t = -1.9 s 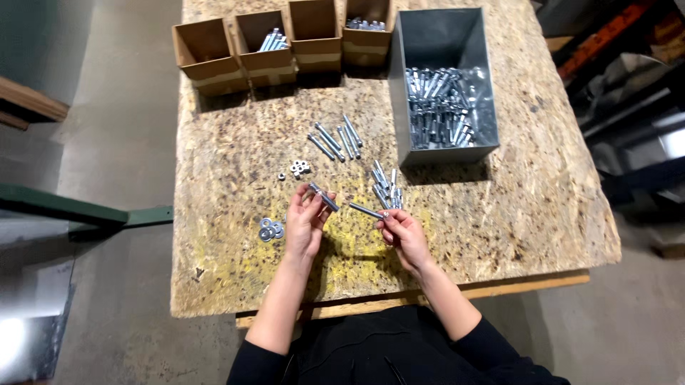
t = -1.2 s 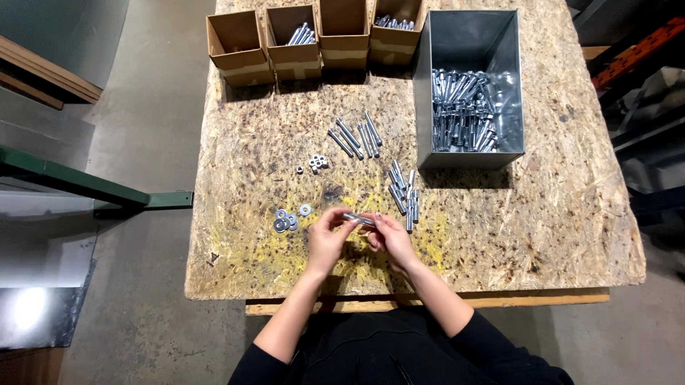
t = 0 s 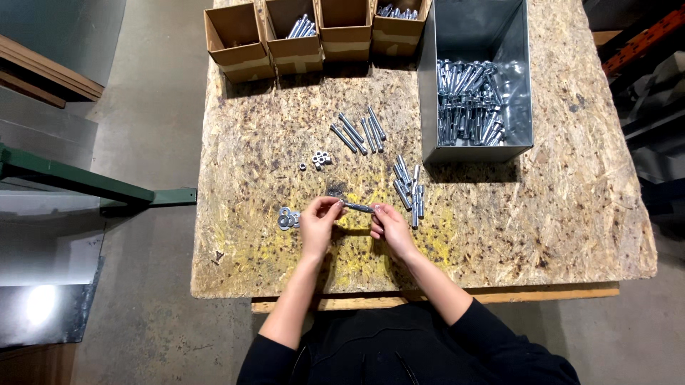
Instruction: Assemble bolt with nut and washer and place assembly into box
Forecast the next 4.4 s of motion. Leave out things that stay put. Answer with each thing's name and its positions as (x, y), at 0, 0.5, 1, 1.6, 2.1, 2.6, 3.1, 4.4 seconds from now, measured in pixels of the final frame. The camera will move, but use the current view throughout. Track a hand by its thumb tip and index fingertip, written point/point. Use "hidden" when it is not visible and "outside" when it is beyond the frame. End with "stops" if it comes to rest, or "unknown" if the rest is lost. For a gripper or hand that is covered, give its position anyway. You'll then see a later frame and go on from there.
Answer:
long steel bolt: (361, 207) (362, 198) (371, 198) (367, 205) (366, 209) (365, 208) (367, 206) (379, 210)
steel sleeve tube: (361, 207) (362, 198) (372, 199) (367, 205) (367, 209) (367, 208) (367, 206) (379, 210)
flat steel washer: (342, 203) (351, 192) (361, 194) (352, 205) (356, 206) (356, 206) (356, 205) hidden
steel hex nut: (303, 167) (303, 167) (322, 183) (348, 205) (352, 204) (353, 205) (354, 203) hidden
left hand: (342, 207)/(339, 201) (326, 192)/(331, 196) (317, 172)/(314, 172) (350, 203)/(348, 206) (354, 206)/(353, 194) (352, 207)/(353, 203) (354, 203)/(355, 196) (371, 201)/(364, 208)
right hand: (377, 209)/(370, 207) (379, 204)/(373, 199) (387, 203)/(381, 199) (384, 206)/(377, 201) (380, 210)/(374, 207) (381, 208)/(375, 207) (381, 208)/(375, 205) (383, 220)/(377, 219)

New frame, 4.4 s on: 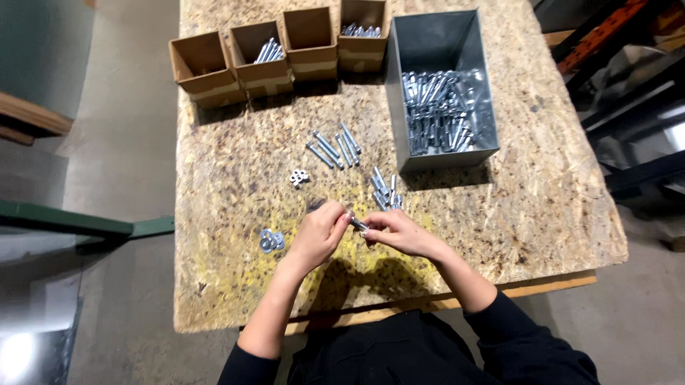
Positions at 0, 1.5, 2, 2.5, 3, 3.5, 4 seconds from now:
long steel bolt: (320, 155) (320, 155) (320, 155) (320, 155) (341, 196) (378, 223) (425, 208)
left hand: (349, 216)/(344, 224) (297, 209)/(298, 205) (302, 194)/(298, 185) (303, 199)/(298, 193) (331, 198)/(335, 185) (383, 224)/(388, 216) (372, 219)/(388, 213)
right hand: (363, 234)/(358, 233) (410, 153)/(414, 144) (367, 202)/(368, 192) (329, 164)/(333, 157) (345, 210)/(352, 209) (389, 223)/(377, 221) (427, 225)/(423, 220)

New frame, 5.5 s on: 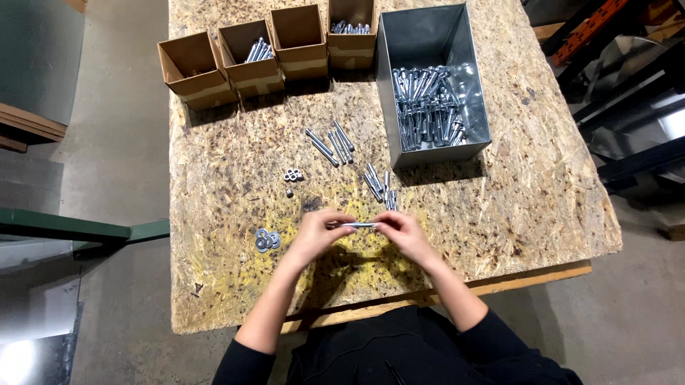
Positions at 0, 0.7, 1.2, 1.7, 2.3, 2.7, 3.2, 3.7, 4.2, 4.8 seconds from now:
long steel bolt: (362, 225) (335, 228) (329, 223) (335, 216) (339, 214) (337, 218) (341, 217) stops
steel sleeve tube: (353, 225) (337, 227) (331, 223) (336, 217) (340, 215) (338, 218) (342, 217) stops
flat steel washer: hidden (261, 236) (307, 215) (321, 209) (325, 208) (320, 213) (323, 216) stops
steel hex nut: (289, 192) (289, 192) (289, 192) (289, 192) (311, 204) (315, 212) (318, 216) stops
left hand: (353, 234)/(355, 222) (269, 247)/(259, 244) (305, 223)/(304, 213) (290, 199)/(289, 190) (311, 208)/(304, 203) (318, 217)/(316, 209) (319, 216)/(319, 219) (325, 219)/(324, 208) (322, 215)/(321, 209) (325, 220)/(322, 210)
right hand: (378, 231)/(374, 224) (353, 225)/(348, 227) (350, 225)/(348, 228) (353, 222)/(351, 223) (357, 220)/(355, 219) (356, 225)/(355, 220) (360, 219)/(360, 218) (364, 217)/(362, 212) (361, 217)/(360, 213) (356, 215)/(351, 207)

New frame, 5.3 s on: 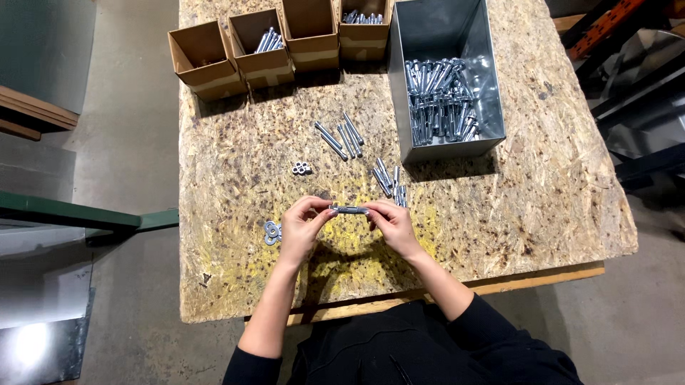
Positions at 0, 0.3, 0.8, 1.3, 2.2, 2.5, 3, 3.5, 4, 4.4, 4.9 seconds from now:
long steel bolt: (350, 210) (350, 210) (349, 210) (348, 213) (353, 206) (357, 211) (381, 200) hidden hidden hidden hidden
steel sleeve tube: (351, 210) (351, 210) (350, 211) (349, 213) (354, 206) (357, 211) (381, 200) hidden hidden hidden hidden
left hand: (336, 212)/(331, 203) (336, 215)/(335, 203) (338, 215)/(337, 200) (330, 213)/(330, 201) (332, 208)/(336, 213) (339, 205)/(341, 212) (373, 181)/(368, 193) (352, 184)/(363, 183) (314, 206)/(323, 204) (335, 206)/(339, 201) (372, 193)/(381, 190)
right hand: (367, 210)/(360, 206) (367, 211)/(360, 208) (366, 213)/(358, 208) (365, 214)/(358, 209) (370, 209)/(364, 206) (372, 211)/(368, 209) (391, 213)/(384, 207) (431, 89)/(433, 98) (417, 79)/(422, 79) (414, 77)/(427, 88) (445, 184)/(449, 189)

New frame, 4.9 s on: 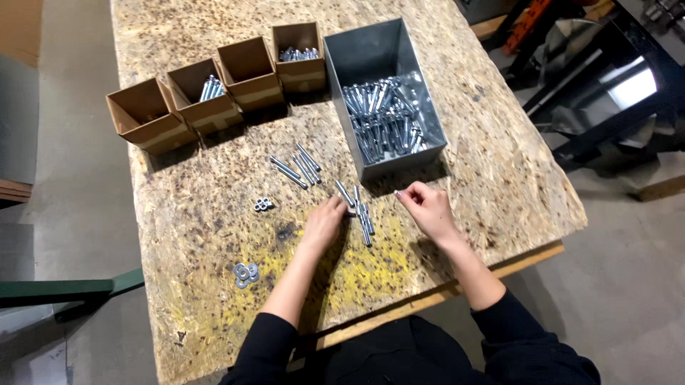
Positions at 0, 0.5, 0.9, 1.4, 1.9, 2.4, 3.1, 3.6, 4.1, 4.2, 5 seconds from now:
long steel bolt: hidden hidden hidden (296, 211) (292, 250) (282, 265) (293, 256) (292, 249) (304, 240) (304, 240) (294, 248)
steel sleeve tube: hidden (303, 216) (238, 270) (237, 256) (254, 247) (273, 264) (294, 257) (293, 250) (306, 241) (305, 241) (295, 248)
flat steel washer: hidden hidden hidden hidden hidden hidden (241, 270) (268, 244) (292, 233) (292, 233) (281, 243)
steel hex nut: hidden hidden hidden hidden hidden hidden hidden hidden (256, 208) (257, 207) (273, 243)
left hand: (335, 216)/(343, 212) (310, 226)/(305, 220) (235, 270)/(223, 253) (217, 262)/(217, 257) (233, 254)/(235, 250) (270, 266)/(265, 257) (245, 270)/(239, 268) (267, 251)/(265, 247) (254, 214)/(248, 205) (262, 214)/(255, 204) (272, 248)/(270, 237)
right hand: (398, 197)/(403, 202) (356, 218)/(360, 222) (300, 197)/(305, 183) (305, 229)/(310, 230) (308, 264)/(308, 258) (294, 266)/(289, 259) (309, 260)/(306, 258) (309, 256)/(307, 252) (320, 247)/(317, 244) (320, 248)/(317, 244) (315, 253)/(312, 247)

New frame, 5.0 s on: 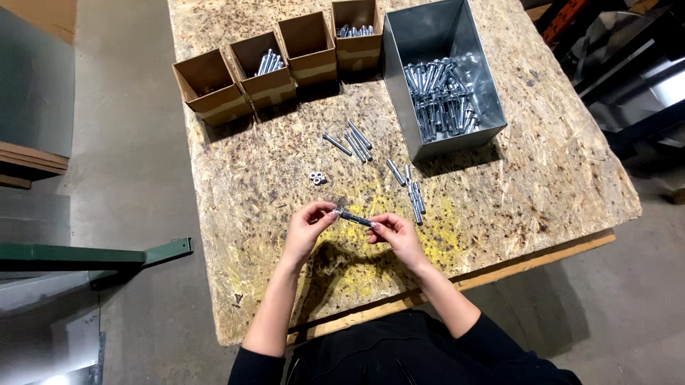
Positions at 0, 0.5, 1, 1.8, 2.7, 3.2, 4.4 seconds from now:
long steel bolt: (355, 218) (353, 224) (356, 225) (358, 222) (381, 213) hidden hidden
steel sleeve tube: (356, 218) (354, 224) (357, 226) (359, 222) (381, 213) hidden hidden
left hand: (337, 216)/(334, 206) (335, 227)/(335, 214) (344, 230)/(337, 196) (340, 220)/(342, 203) (370, 202)/(363, 209) (366, 200)/(368, 205) (323, 224)/(327, 222)
right hand: (374, 225)/(370, 220) (373, 228)/(369, 222) (373, 228)/(368, 226) (375, 226)/(370, 224) (390, 224)/(384, 220) (464, 88)/(466, 95) (478, 69)/(475, 85)

